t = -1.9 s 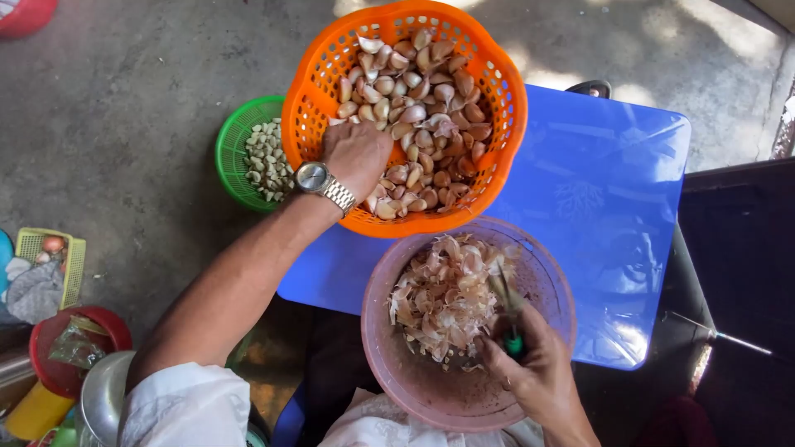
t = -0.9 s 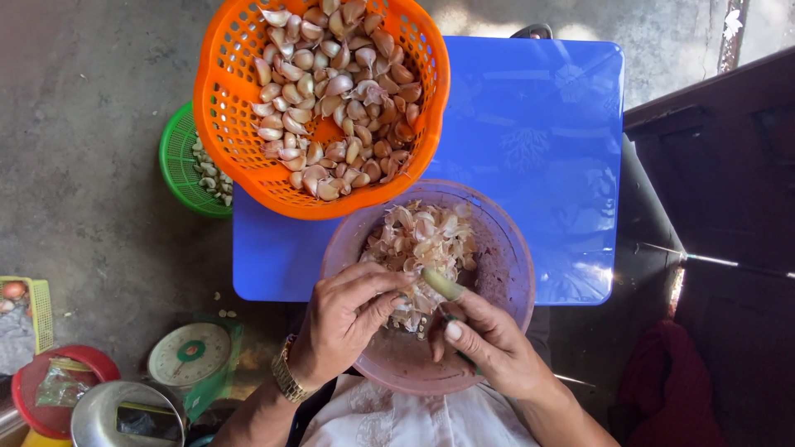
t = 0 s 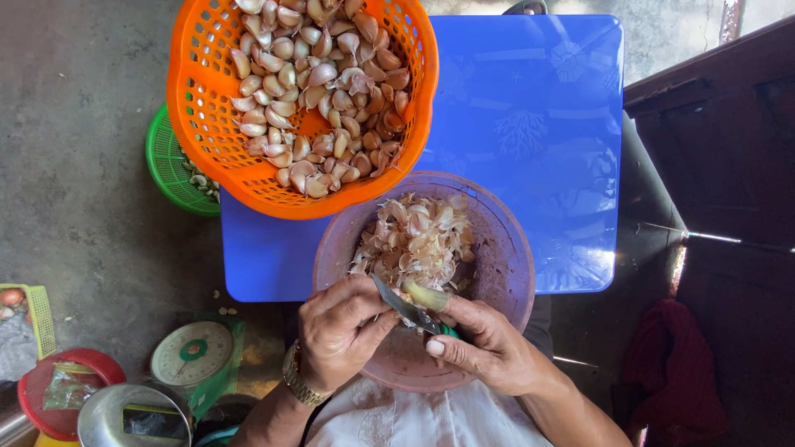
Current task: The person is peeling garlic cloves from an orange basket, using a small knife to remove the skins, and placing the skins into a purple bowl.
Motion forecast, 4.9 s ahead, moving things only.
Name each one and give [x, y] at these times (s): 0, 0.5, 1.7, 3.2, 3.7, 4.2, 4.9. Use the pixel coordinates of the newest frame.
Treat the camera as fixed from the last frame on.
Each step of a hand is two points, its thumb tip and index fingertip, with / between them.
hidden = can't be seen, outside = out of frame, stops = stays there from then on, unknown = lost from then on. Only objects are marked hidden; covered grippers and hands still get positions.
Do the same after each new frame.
small green-handled knife: [424, 322] [429, 315] [421, 317] [428, 312] [425, 313] [449, 286] [445, 276]
garlic clove: [402, 298] [404, 301] [396, 291] [394, 290] [390, 293] [264, 247] hidden
left hand: [403, 309]/[386, 308] [395, 312]/[392, 307] [399, 309]/[393, 286] [388, 299]/[386, 284] [394, 308]/[387, 284] [272, 262]/[259, 239] [256, 159]/[270, 170]
right hand: [429, 345]/[408, 287] [438, 332]/[406, 299] [431, 343]/[405, 283] [437, 334]/[407, 268] [430, 334]/[407, 285] [444, 290]/[433, 233] [446, 293]/[432, 241]

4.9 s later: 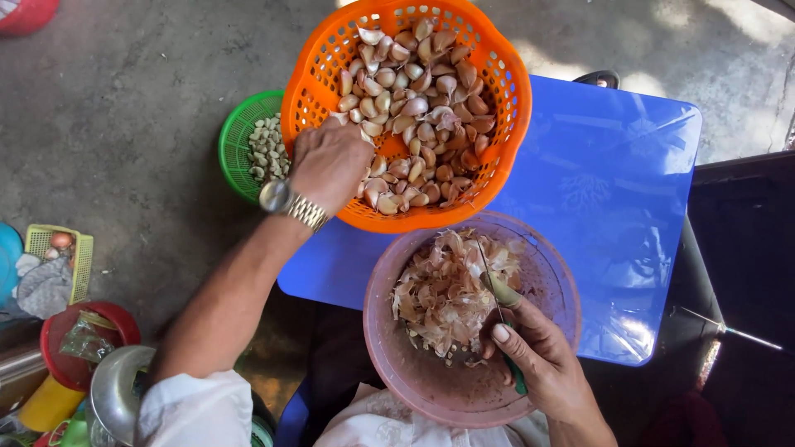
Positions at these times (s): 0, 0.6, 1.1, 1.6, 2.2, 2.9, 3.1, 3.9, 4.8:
small green-handled knife: [499, 313] [503, 322] [480, 346] [487, 336] [495, 335] [486, 337] [485, 338] [511, 325] [474, 316]
garlic clove: hidden [409, 183] [467, 308] [467, 321] [443, 295] [461, 310] [460, 307] [450, 303] [462, 322]
left hand: [338, 166]/[348, 178] [413, 188]/[419, 172] [468, 330]/[458, 308] [465, 333]/[460, 320] [435, 311]/[440, 280] [454, 325]/[457, 297] [457, 320]/[455, 294] [444, 317]/[449, 288] [468, 340]/[461, 318]
right hand: [499, 329]/[490, 276] [501, 338]/[497, 278] [482, 367]/[473, 304] [492, 355]/[476, 301] [499, 357]/[497, 290] [492, 354]/[469, 305] [488, 353]/[470, 303] [514, 346]/[501, 289] [478, 342]/[472, 289]

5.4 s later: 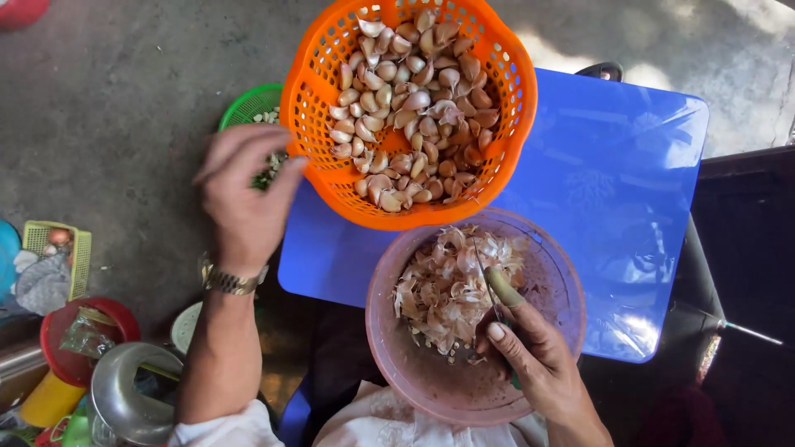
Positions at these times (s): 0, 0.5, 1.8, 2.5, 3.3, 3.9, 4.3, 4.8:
small green-handled knife: [496, 310] [503, 316] [481, 338] [478, 332] [492, 342] [485, 341] [503, 314] [502, 317]
garlic clove: hidden hidden [462, 307] [450, 307] [453, 309] [454, 303] [447, 304] [255, 157]
left hand: [305, 154]/[291, 140] [363, 122]/[368, 140] [462, 318]/[459, 302] [471, 338]/[456, 296] [457, 322]/[455, 302] [452, 316]/[455, 288] [444, 320]/[455, 296] [260, 160]/[249, 145]
right hand: [495, 329]/[496, 269] [499, 338]/[500, 278] [480, 361]/[472, 296] [481, 355]/[469, 305] [496, 364]/[476, 286] [486, 361]/[467, 310] [503, 334]/[503, 273] [500, 334]/[503, 265]

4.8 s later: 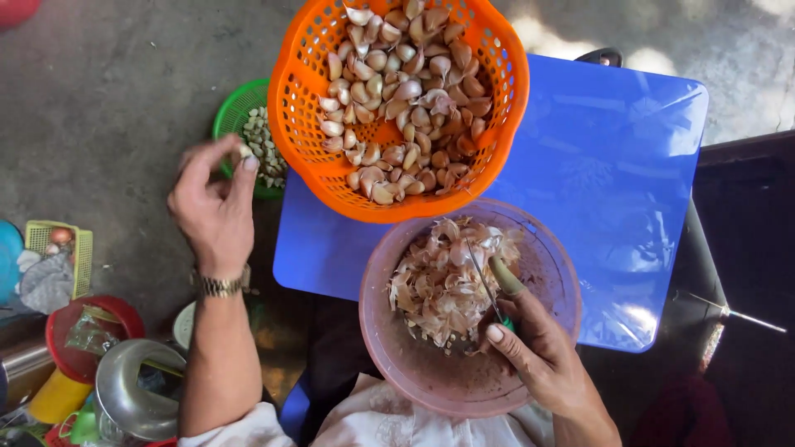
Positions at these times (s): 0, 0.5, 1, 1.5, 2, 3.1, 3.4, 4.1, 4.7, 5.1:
small green-handled knife: [496, 309] [496, 307] [504, 313] [481, 340] [476, 333] [503, 315] [477, 336] [483, 335] [481, 330] [503, 314]
garlic clove: hidden hidden [430, 202] [467, 306] [461, 304] [445, 298] [457, 309] [449, 302] [454, 311] [437, 294]
left hand: [248, 155]/[237, 139] [406, 162]/[411, 163] [434, 206]/[437, 197] [461, 321]/[457, 306] [456, 318]/[441, 309] [432, 308]/[439, 285] [451, 323]/[442, 291] [438, 304]/[439, 291] [446, 317]/[443, 306] [432, 306]/[434, 286]
right hand: [493, 326]/[497, 256] [492, 328]/[495, 258] [501, 331]/[495, 268] [483, 363]/[474, 297] [479, 355]/[467, 298] [504, 335]/[489, 294] [480, 357]/[461, 295] [489, 354]/[458, 303] [479, 347]/[466, 296] [501, 321]/[509, 256]

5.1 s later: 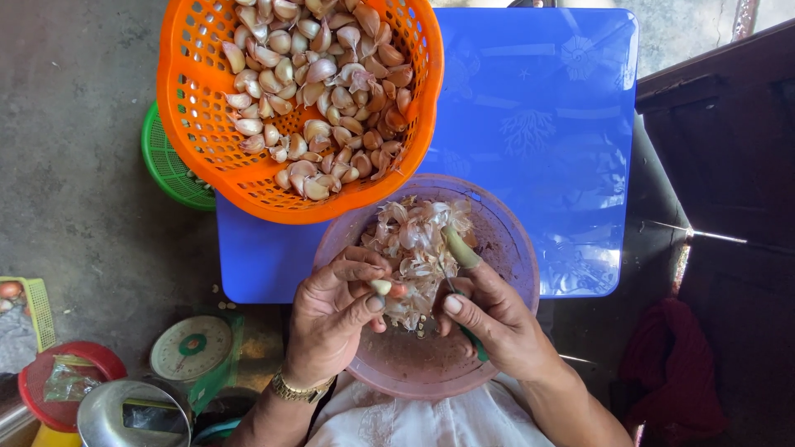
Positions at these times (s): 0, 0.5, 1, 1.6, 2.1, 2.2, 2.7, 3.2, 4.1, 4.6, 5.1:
small green-handled knife: [453, 293] [424, 318] [422, 319] [427, 314] [437, 324] [437, 324] [434, 325] [447, 303] [427, 314] [426, 304] [447, 303]
garlic clove: [381, 287] [398, 286] [401, 291] [403, 297] [407, 303] [407, 303] [411, 312] [397, 293] [416, 301] [377, 308] [164, 253]
left hand: [377, 301]/[377, 279] [389, 309]/[374, 258] [397, 307]/[398, 289] [405, 315]/[395, 292] [399, 313]/[394, 295] [399, 314]/[394, 294] [402, 320]/[396, 306] [387, 308]/[381, 292] [414, 328]/[405, 315] [364, 322]/[370, 300] [135, 258]/[169, 252]
right hand: [451, 301]/[452, 232] [427, 338]/[414, 265] [427, 343]/[411, 277] [432, 337]/[411, 278] [452, 345]/[408, 296] [453, 345]/[408, 308] [449, 351]/[414, 306] [454, 329]/[429, 252] [430, 337]/[408, 294] [435, 330]/[421, 271] [447, 318]/[443, 242]

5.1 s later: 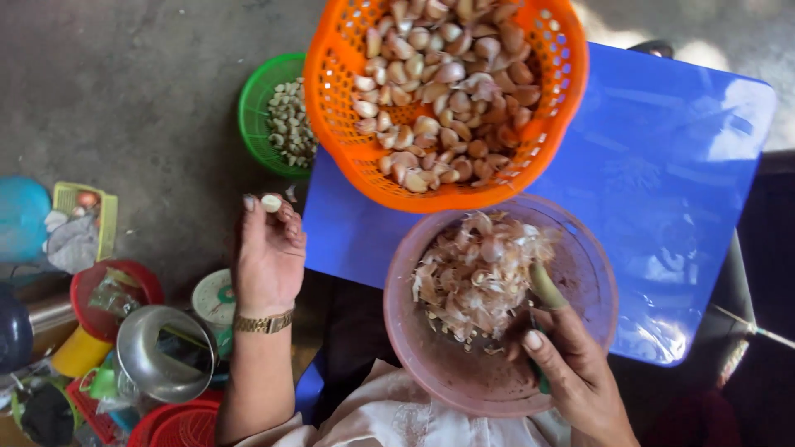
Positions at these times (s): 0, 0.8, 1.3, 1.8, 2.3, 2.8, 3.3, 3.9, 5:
small green-handled knife: [533, 323] [541, 310] [548, 318] [540, 317] [540, 321] [535, 330] [523, 333] [521, 335] [513, 338]
garlic clove: hidden hidden hidden hidden hidden [516, 293] [509, 299] [496, 286] [496, 296]
left hand: [248, 200]/[274, 203] [229, 154]/[233, 149] [416, 136]/[420, 154] [422, 148]/[424, 124] [428, 147]/[426, 131] [503, 297]/[519, 283] [502, 319]/[498, 292] [492, 309]/[491, 265] [494, 320]/[478, 286]
right hand: [533, 338]/[540, 263] [532, 335]/[545, 262] [539, 343]/[552, 270] [533, 340]/[543, 269] [534, 345]/[539, 273] [543, 359]/[533, 290] [522, 356]/[519, 290] [526, 362]/[508, 301] [514, 359]/[513, 285]

